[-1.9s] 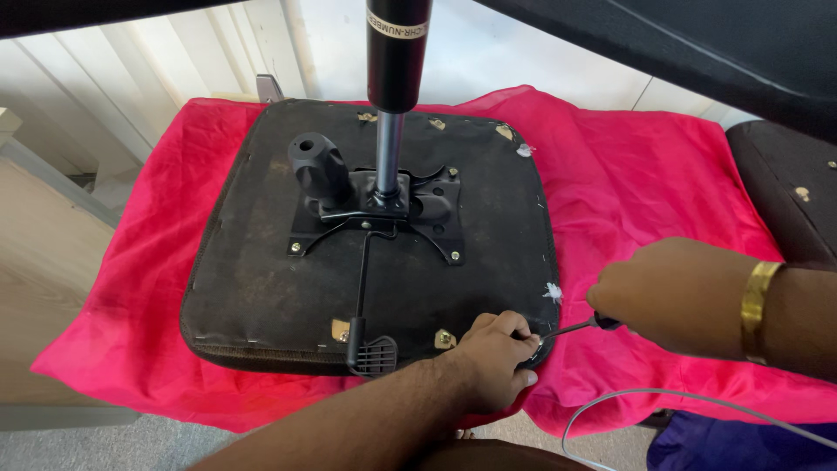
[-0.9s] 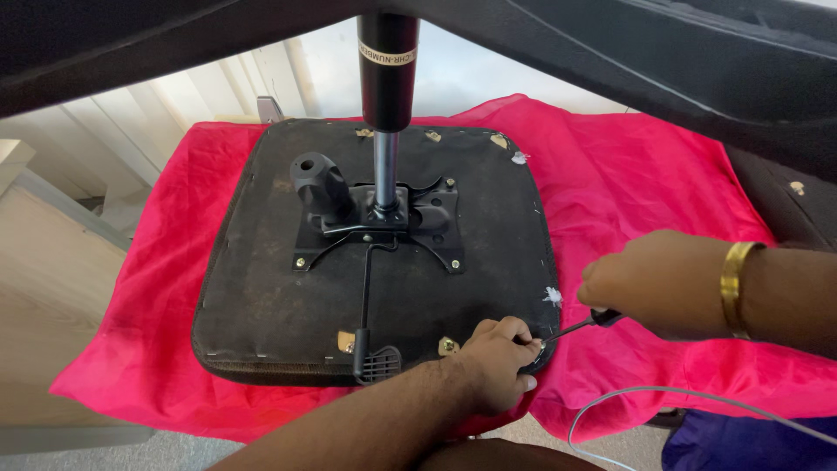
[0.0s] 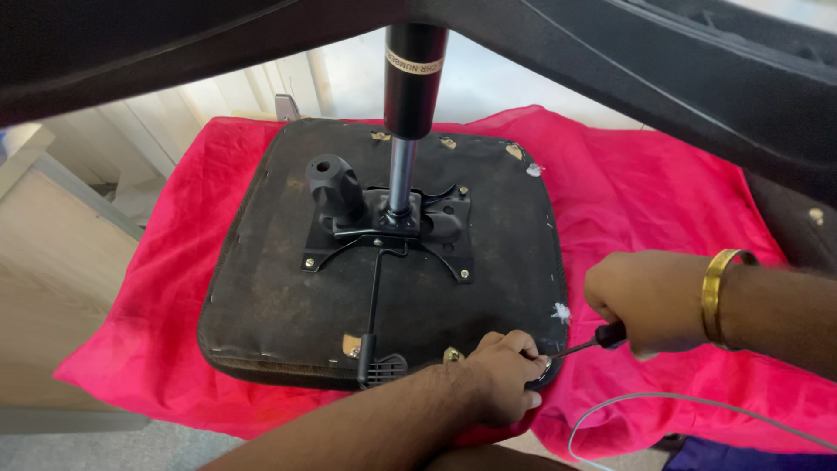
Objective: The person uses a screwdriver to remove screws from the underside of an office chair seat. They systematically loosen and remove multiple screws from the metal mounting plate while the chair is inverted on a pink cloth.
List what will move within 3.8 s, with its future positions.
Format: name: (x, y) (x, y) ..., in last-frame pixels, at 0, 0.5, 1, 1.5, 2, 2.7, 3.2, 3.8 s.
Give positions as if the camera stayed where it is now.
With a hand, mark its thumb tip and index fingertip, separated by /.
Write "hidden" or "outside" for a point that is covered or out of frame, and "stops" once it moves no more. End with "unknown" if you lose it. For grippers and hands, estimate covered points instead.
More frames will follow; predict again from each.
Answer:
black-handled screwdriver: (605, 336) (617, 332) (639, 353) (630, 362) (630, 362) (620, 354) (606, 342) (600, 337)
right hand: (640, 344)/(620, 318) (662, 342)/(618, 320) (675, 369)/(685, 360) (659, 372)/(678, 376) (658, 369)/(681, 387) (678, 378)/(646, 346) (647, 352)/(618, 335) (618, 343)/(607, 332)

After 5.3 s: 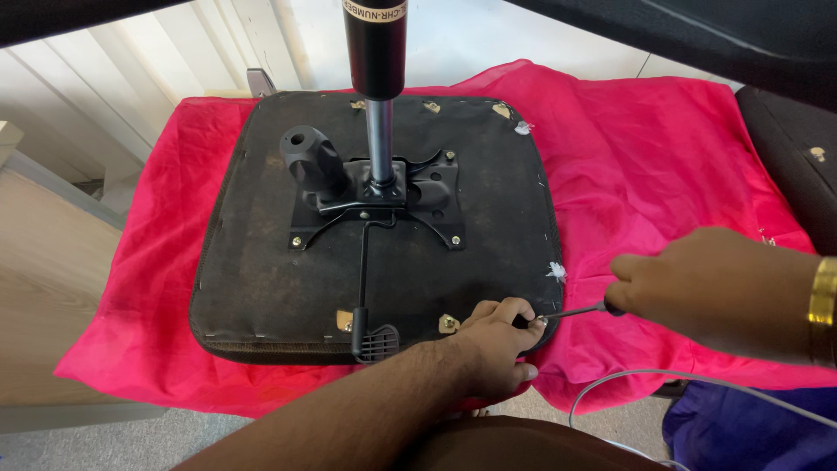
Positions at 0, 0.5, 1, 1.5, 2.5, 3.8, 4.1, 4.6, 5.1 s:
black-handled screwdriver: (608, 306) (621, 321) (608, 310) (611, 313) (628, 281) (617, 269) (605, 267) (576, 283) (561, 291)
left hand: (531, 378)/(539, 330) (534, 382)/(540, 335) (535, 377)/(537, 331) (536, 380)/(538, 336) (517, 344)/(540, 330) (529, 357)/(536, 351) (534, 352)/(546, 328) (518, 389)/(548, 349) (500, 386)/(528, 362)
right hand: (666, 316)/(638, 301) (647, 337)/(663, 326) (672, 334)/(652, 316) (640, 325)/(636, 319) (642, 300)/(639, 281) (648, 317)/(624, 275) (641, 311)/(615, 268) (608, 312)/(598, 273) (585, 325)/(580, 285)

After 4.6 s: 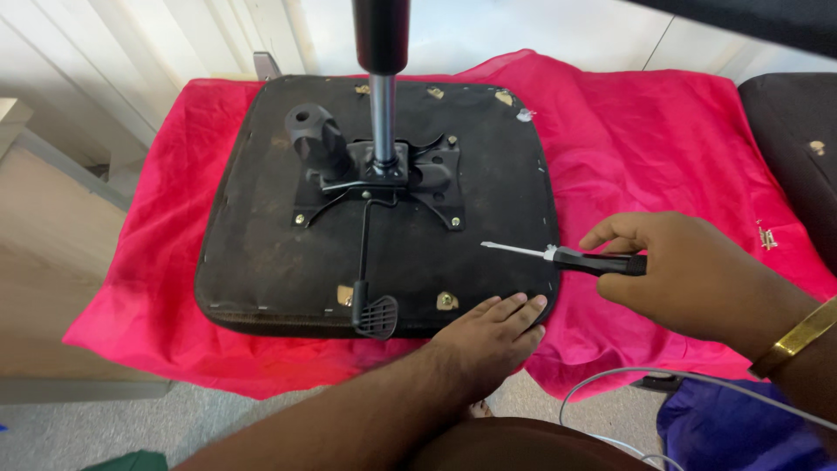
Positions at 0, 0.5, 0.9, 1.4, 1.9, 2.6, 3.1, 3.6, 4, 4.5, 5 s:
black-handled screwdriver: (569, 259) (554, 267) (538, 267) (521, 234) (524, 243) (529, 206) (510, 205) (501, 195) (501, 197) (506, 196) (501, 190)
left hand: (511, 365)/(541, 327) (492, 360)/(521, 338) (484, 306)/(480, 305) (440, 274)/(451, 250) (420, 286)/(459, 255) (429, 271)/(445, 263) stops
right hand: (599, 286)/(591, 250) (577, 299)/(573, 261) (560, 290)/(550, 250) (533, 246)/(545, 211) (535, 257)/(541, 228) (559, 225)/(552, 206) (533, 216)/(526, 202) (533, 200)/(515, 194) (550, 201)/(515, 199) (547, 196)/(516, 186) (549, 190)/(514, 189)

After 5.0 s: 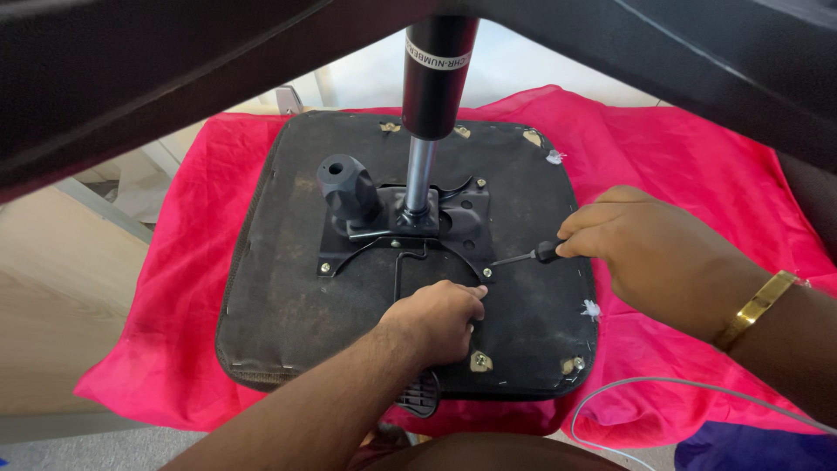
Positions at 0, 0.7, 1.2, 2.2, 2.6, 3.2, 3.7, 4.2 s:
black-handled screwdriver: (547, 251) (542, 254) (530, 247) (540, 247) (543, 263) (531, 245) (543, 266) (530, 252)
left hand: (462, 327)/(477, 324) (462, 328)/(477, 321) (460, 330)/(476, 322) (462, 328)/(473, 324) (461, 331)/(475, 323) (462, 332)/(471, 332) (475, 326)/(481, 312) (526, 264)/(528, 249)
right hand: (600, 255)/(561, 250) (592, 253)/(554, 249) (563, 266)/(537, 242) (575, 258)/(560, 256) (567, 277)/(567, 270) (568, 244)/(554, 248) (568, 279)/(561, 272) (541, 279)/(529, 251)

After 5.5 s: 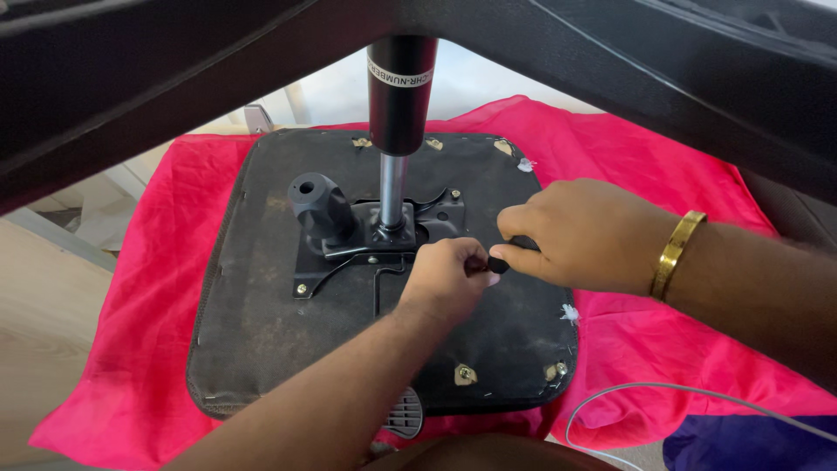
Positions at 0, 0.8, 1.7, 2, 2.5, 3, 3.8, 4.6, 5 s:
black-handled screwdriver: (501, 260) (497, 248) (499, 250) (545, 217) (521, 252) (518, 257) (509, 260) (510, 256) (505, 255)
left hand: (494, 279)/(485, 269) (502, 269)/(492, 263) (469, 292)/(473, 279) (464, 314)/(483, 287) (451, 307)/(461, 309) (454, 306)/(453, 293) stops
right hand: (498, 259)/(524, 245) (491, 226)/(523, 217) (515, 258)/(518, 232) (583, 225)/(566, 199) (539, 263)/(536, 229) (535, 264)/(536, 231) (523, 268)/(527, 236) (527, 260)/(532, 233) (514, 265)/(515, 227)

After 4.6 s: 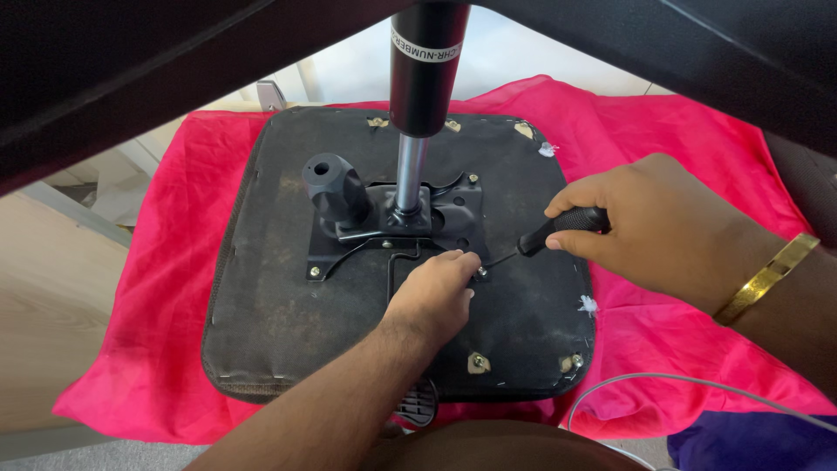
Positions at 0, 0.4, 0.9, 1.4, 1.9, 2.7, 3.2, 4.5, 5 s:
black-handled screwdriver: (534, 242) (528, 241) (528, 237) (535, 240) (532, 249) (538, 253) (534, 264) (508, 226) (508, 236)
left hand: (469, 290)/(471, 275) (469, 289)/(473, 273) (469, 289)/(473, 272) (456, 254)/(460, 237) (464, 250)/(468, 235) (447, 294)/(467, 245) (463, 287)/(474, 244) (509, 252)/(522, 236) (511, 259)/(518, 233)
right hand: (551, 247)/(558, 219) (539, 252)/(541, 212) (547, 246)/(546, 213) (555, 249)/(549, 230) (536, 248)/(548, 232) (556, 266)/(565, 249) (546, 280)/(571, 277) (494, 180)/(512, 200) (507, 154)/(530, 210)

